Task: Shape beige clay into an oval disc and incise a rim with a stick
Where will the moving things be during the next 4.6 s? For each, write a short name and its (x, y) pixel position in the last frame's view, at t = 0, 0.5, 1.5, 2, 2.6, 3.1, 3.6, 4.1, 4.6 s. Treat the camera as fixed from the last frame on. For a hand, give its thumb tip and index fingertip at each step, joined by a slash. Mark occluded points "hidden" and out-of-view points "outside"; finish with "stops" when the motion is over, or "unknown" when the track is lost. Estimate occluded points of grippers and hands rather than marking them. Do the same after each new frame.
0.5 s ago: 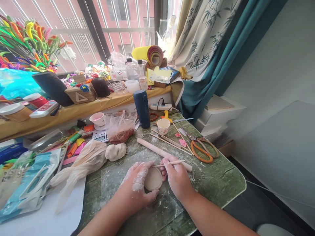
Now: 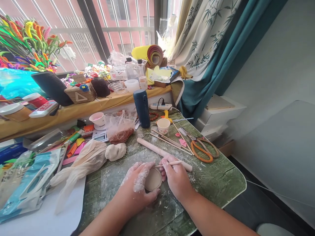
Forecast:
left hand: (155, 190)/(156, 166) (155, 189)/(155, 164) (152, 189)/(155, 165) (152, 190)/(155, 165) (146, 193)/(151, 163) (148, 192)/(152, 163) stops

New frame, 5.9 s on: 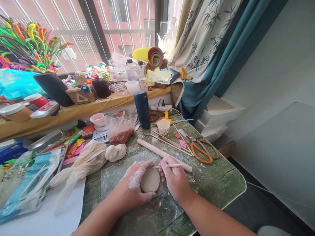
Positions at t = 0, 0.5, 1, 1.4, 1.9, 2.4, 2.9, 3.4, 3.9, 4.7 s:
wooden sculpting stick: (167, 166) (169, 167) (169, 167) (169, 167) (169, 167) (171, 167) (171, 168) (172, 167) (173, 169) (176, 172)
left hand: (150, 194)/(153, 164) (151, 195)/(154, 165) (153, 193)/(155, 165) (154, 194)/(155, 166) (153, 194)/(156, 166) (153, 194)/(155, 166) (154, 191)/(153, 165) (153, 192)/(155, 166) (154, 189)/(153, 164) (155, 190)/(157, 165)
right hand: (163, 161)/(160, 169) (164, 161)/(161, 169) (164, 162)/(161, 169) (165, 162)/(162, 169) (165, 161)/(161, 169) (165, 162)/(162, 168) (166, 163)/(163, 169) (167, 162)/(164, 169) (167, 164)/(165, 172) (168, 163)/(167, 174)

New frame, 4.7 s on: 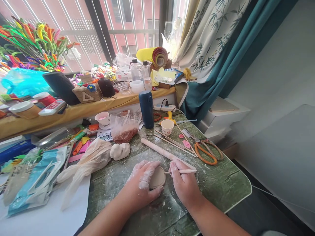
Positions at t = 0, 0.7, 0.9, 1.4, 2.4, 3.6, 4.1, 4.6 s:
beige clay disc: (157, 177) (157, 178) (156, 176) (150, 171) stops
wooden sculpting stick: (180, 172) (182, 167) (179, 169) (177, 173) (161, 179) (164, 179) (164, 180) (166, 178)
left hand: (158, 189)/(160, 165) (158, 188)/(161, 164) (158, 183)/(158, 163) (143, 185)/(148, 158) (147, 183)/(150, 158) (144, 176)/(149, 160) (148, 178)/(150, 160) (150, 187)/(153, 162)
right hand: (172, 163)/(171, 174) (175, 160)/(171, 167) (170, 160)/(165, 164) (166, 165)/(162, 167) (155, 186)/(153, 168) (157, 183)/(156, 167) (156, 183)/(156, 168) (160, 177)/(157, 164)

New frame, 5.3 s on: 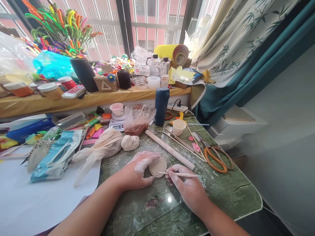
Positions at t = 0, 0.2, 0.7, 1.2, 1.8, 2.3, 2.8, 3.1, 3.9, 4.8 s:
beige clay disc: (157, 167) (157, 167) (158, 167) (158, 166) (157, 166) (158, 167) (158, 176) (159, 175) (157, 171) (156, 170)
wooden sculpting stick: (179, 174) (174, 176) (175, 177) (177, 177) (179, 170) (182, 165) (188, 167) (181, 172) (173, 173) (174, 172)
left hand: (151, 178)/(161, 158) (151, 178)/(161, 158) (152, 178)/(161, 157) (152, 177)/(160, 157) (154, 180)/(162, 156) (162, 178)/(165, 154) (156, 190)/(170, 165) (162, 192)/(167, 160) (158, 180)/(164, 156) (158, 186)/(163, 158)
right hand: (170, 173)/(166, 175) (166, 175)/(163, 178) (167, 175)/(164, 180) (169, 175)/(167, 181) (172, 165)/(169, 164) (176, 160)/(173, 160) (182, 160)/(178, 162) (176, 161)/(171, 166) (166, 163)/(167, 173) (167, 163)/(166, 171)

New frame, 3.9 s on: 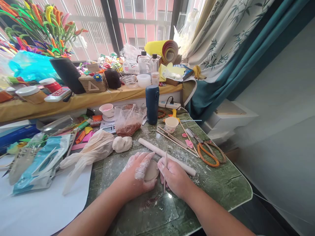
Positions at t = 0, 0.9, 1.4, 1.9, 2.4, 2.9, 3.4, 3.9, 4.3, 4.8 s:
wooden sculpting stick: (165, 172) (166, 171) (167, 171) (168, 171) (175, 162) (179, 160) (162, 151) (151, 153) (154, 151) (154, 151)
left hand: (151, 180)/(157, 155) (151, 186)/(156, 158) (151, 184)/(156, 158) (154, 179)/(154, 155) (150, 179)/(155, 155) (138, 159)/(143, 151) (137, 152)/(141, 152) (139, 155)/(136, 159) (137, 151)/(136, 159) (139, 152)/(137, 158)
right hand: (158, 163)/(160, 173) (160, 163)/(159, 170) (160, 162)/(160, 169) (160, 161)/(160, 168) (174, 153)/(169, 160) (185, 151)/(172, 156) (164, 157)/(158, 150) (153, 168)/(153, 153) (148, 178)/(146, 157) (145, 183)/(145, 158)

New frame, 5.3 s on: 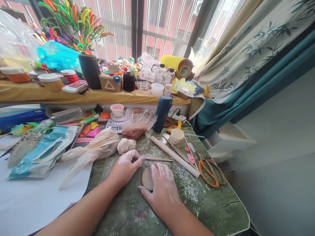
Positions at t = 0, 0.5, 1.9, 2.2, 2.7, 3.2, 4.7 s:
beige clay disc: (150, 179) (148, 189) (159, 204) (168, 192) (171, 189) (174, 181) (142, 180)
left hand: (144, 157)/(140, 164) (144, 158)/(139, 164) (143, 158)/(140, 164) (144, 158)/(140, 164) (144, 158)/(140, 164) (145, 158)/(142, 164) (140, 185)/(139, 175)
right hand: (143, 187)/(149, 165) (141, 206)/(142, 173) (159, 222)/(148, 198) (169, 206)/(159, 180) (173, 210)/(167, 177) (176, 193)/(173, 169) (149, 177)/(146, 176)

